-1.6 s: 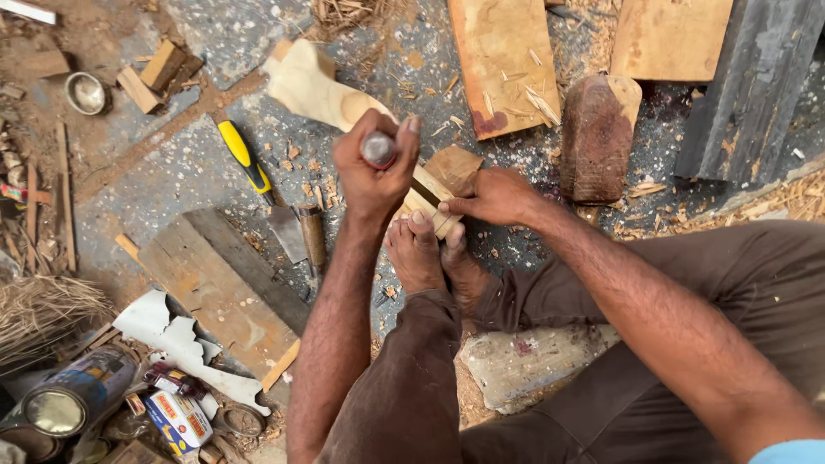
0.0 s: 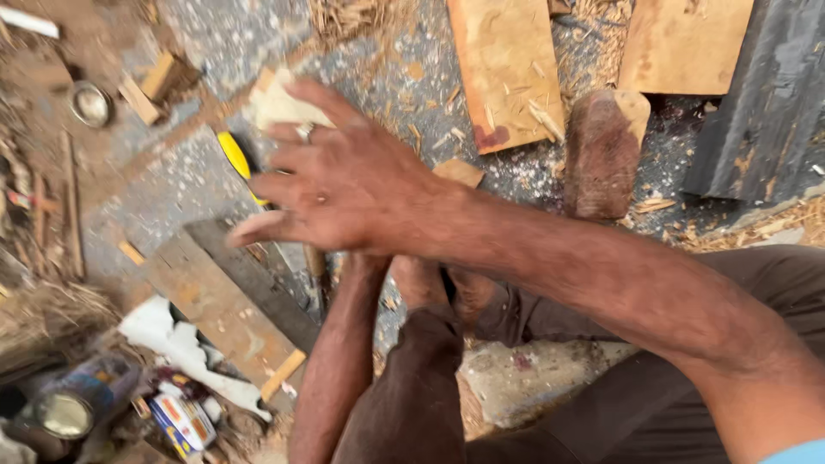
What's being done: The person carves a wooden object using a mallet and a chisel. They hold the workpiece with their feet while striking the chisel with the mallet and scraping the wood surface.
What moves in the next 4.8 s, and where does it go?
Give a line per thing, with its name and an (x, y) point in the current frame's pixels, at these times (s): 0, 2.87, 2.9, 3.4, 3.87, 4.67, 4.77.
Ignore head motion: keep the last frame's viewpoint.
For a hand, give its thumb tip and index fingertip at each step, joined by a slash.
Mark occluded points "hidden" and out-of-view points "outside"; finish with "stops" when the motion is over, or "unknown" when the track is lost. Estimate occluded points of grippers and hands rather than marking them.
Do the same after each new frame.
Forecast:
right hand: (237, 243)/(260, 179) (251, 300)/(238, 210) (241, 322)/(228, 218) (293, 283)/(269, 228) (491, 198)/(486, 176) (539, 252)/(533, 229) (537, 252)/(533, 230)

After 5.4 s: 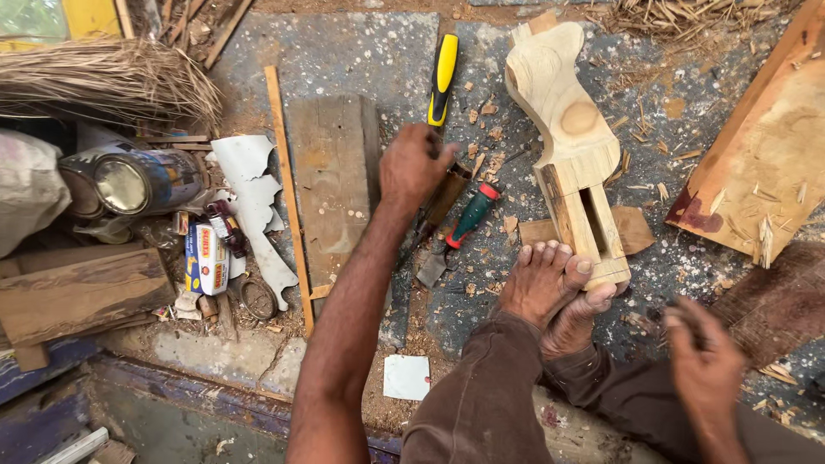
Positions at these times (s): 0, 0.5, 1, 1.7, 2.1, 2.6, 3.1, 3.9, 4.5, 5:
wooden-handled chisel: (438, 209) (458, 197) (621, 205) (624, 231) (622, 229) (623, 206) (638, 222) (590, 235) hidden hidden
large wooden mallet: (770, 309) (770, 309) (780, 314) (798, 301) (805, 299) (816, 297) outside outside (664, 241) (697, 336)
left hand: (457, 153)/(431, 144) (460, 205)/(448, 187) (640, 254)/(621, 213) (661, 254)/(644, 244) (659, 250)/(643, 238) (661, 220)/(644, 219) (679, 226)/(658, 222) (639, 227)/(617, 233) (633, 255)/(625, 237) (651, 284)/(648, 239)
right hand: (675, 321)/(687, 298) (691, 354)/(788, 350) (696, 353)/(788, 345) (720, 342)/(771, 339) (722, 339)/(781, 326) (731, 336)/(797, 324) outside outside (800, 327)/outside (806, 365)/(818, 273)

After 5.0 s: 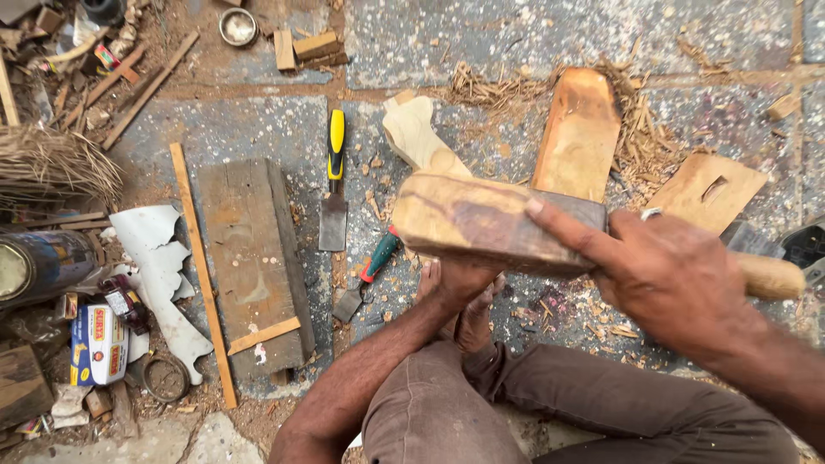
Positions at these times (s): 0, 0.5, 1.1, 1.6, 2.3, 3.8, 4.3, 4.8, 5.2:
wooden-handled chisel: hidden hidden hidden hidden hidden hidden (452, 205) (453, 214) (467, 222)
large wooden mallet: (516, 228) (511, 259) (527, 253) (505, 274) (575, 216) (508, 237) (575, 224) (560, 300) (556, 298)
left hand: (511, 257)/(501, 229) (518, 269)/(503, 248) (514, 264)/(502, 239) (511, 260)/(502, 233) (500, 236)/(494, 216) (511, 255)/(503, 247) (483, 204)/(473, 205) (490, 209)/(483, 202) (503, 218)/(493, 215)
right hand: (589, 261)/(571, 202) (583, 275)/(532, 239) (595, 300)/(616, 221) (593, 299)/(562, 229) (627, 306)/(691, 190) (587, 280)/(576, 213) (577, 299)/(623, 221) (554, 348)/(583, 314) (547, 346)/(574, 312)

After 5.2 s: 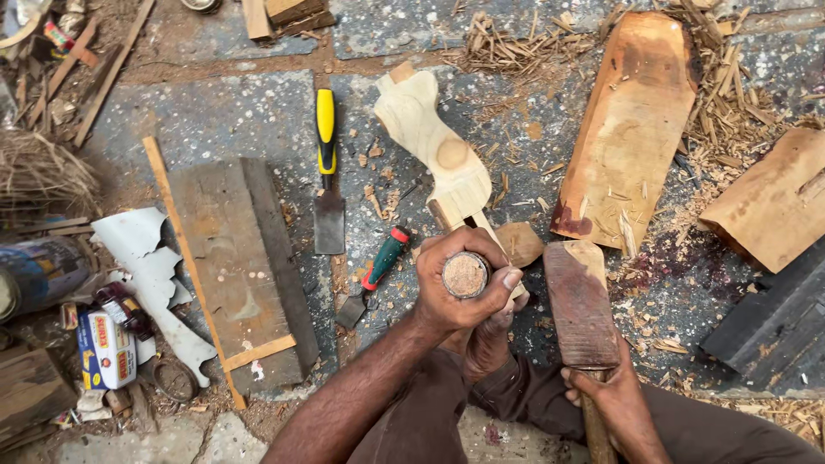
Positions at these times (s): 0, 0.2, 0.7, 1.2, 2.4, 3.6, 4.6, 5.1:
wooden-handled chisel: (464, 275) (463, 279) (475, 304) hidden hidden hidden (409, 255) (481, 287)
large wooden mallet: (583, 313) (586, 315) (617, 317) (483, 337) (485, 365) (494, 331) (589, 319) (587, 314)
left hand: (511, 271)/(498, 266) (513, 275)/(499, 271) (513, 304)/(501, 297) (506, 314)/(498, 309) (531, 306)/(526, 290) (539, 299)/(535, 274) (463, 244)/(447, 233) (525, 284)/(508, 276)
right hand: (567, 371)/(604, 330) (570, 373)/(602, 334) (599, 382)/(647, 330) (612, 377)/(552, 310) (599, 427)/(526, 351) (582, 395)/(553, 335) (575, 380)/(609, 335) (578, 375)/(608, 335)

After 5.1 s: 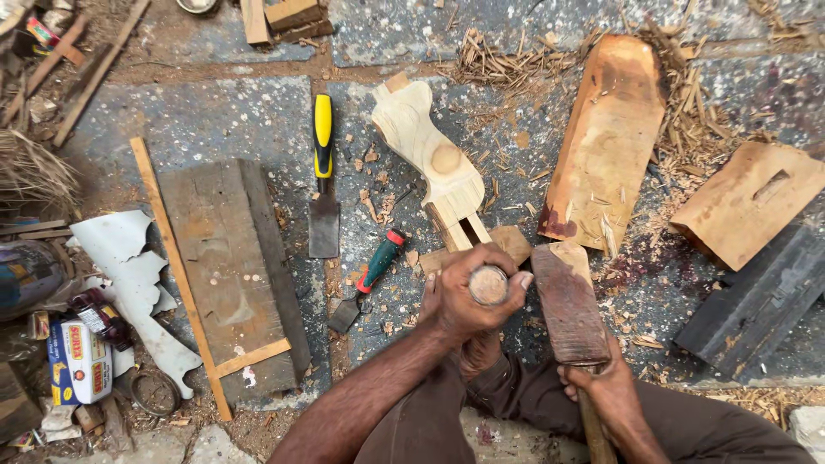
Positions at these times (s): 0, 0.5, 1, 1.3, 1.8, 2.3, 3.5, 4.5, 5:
wooden-handled chisel: (487, 285) (499, 297) (512, 309) (519, 316) (532, 327) (443, 242) (508, 233) hidden hidden
large wooden mallet: (571, 312) (764, 259) (531, 307) (527, 297) (613, 288) (588, 312) (592, 310) (568, 244) (581, 213)
left hand: (529, 281)/(513, 274) (528, 294)/(520, 287) (531, 280)/(527, 270) (518, 277)/(515, 267) (549, 331)/(549, 328) (491, 232)/(479, 229) (542, 232)/(526, 236) (532, 254)/(524, 232) (506, 261)/(511, 233)
right hand: (565, 369)/(590, 331) (669, 367)/(712, 325) (613, 376)/(610, 296) (612, 379)/(609, 307) (596, 355)/(657, 287) (572, 367)/(601, 330) (584, 367)/(633, 318) (653, 317)/(659, 210) (630, 330)/(669, 215)

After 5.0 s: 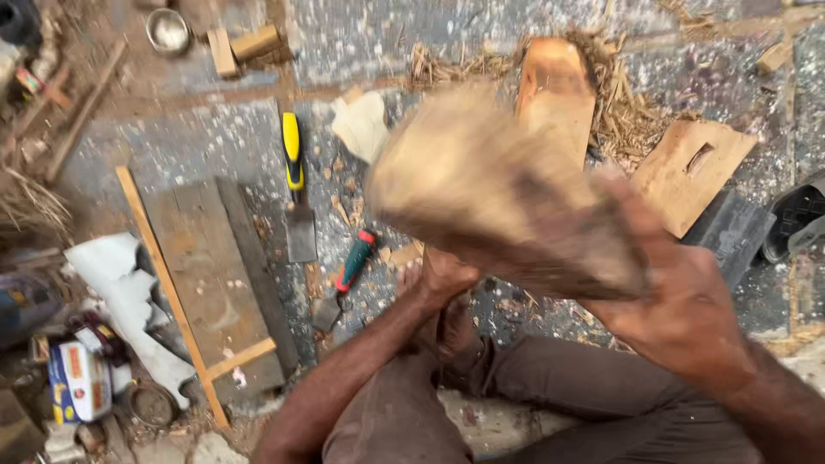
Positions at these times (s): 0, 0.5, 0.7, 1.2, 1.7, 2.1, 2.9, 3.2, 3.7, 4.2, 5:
wooden-handled chisel: hidden (467, 250) (459, 248) (438, 241) (411, 234) (465, 272) (394, 249) (427, 252) (445, 227) (458, 241) (476, 261)
large wooden mallet: (516, 206) (558, 163) (489, 243) (510, 252) (550, 316) (547, 315) (557, 325) (553, 320) (553, 314) (504, 203) (543, 187)
left hand: (479, 264)/(481, 239) (485, 252)/(484, 246) (498, 265)/(491, 259) (492, 241)/(478, 237) (453, 216)/(440, 220) (492, 259)/(477, 256) (436, 238)/(427, 230) (464, 246)/(451, 240) (480, 223)/(468, 230) (490, 229)/(480, 225) (501, 256)/(485, 260)
right hand: (571, 303)/(583, 199) (584, 289)/(620, 176) (564, 297)/(537, 226) (564, 314)/(577, 218) (546, 369)/(573, 325) (541, 368)/(566, 332) (551, 379)/(569, 354) (545, 375)/(564, 349) (552, 366)/(573, 327) (586, 267)/(583, 175) (585, 298)/(589, 200)

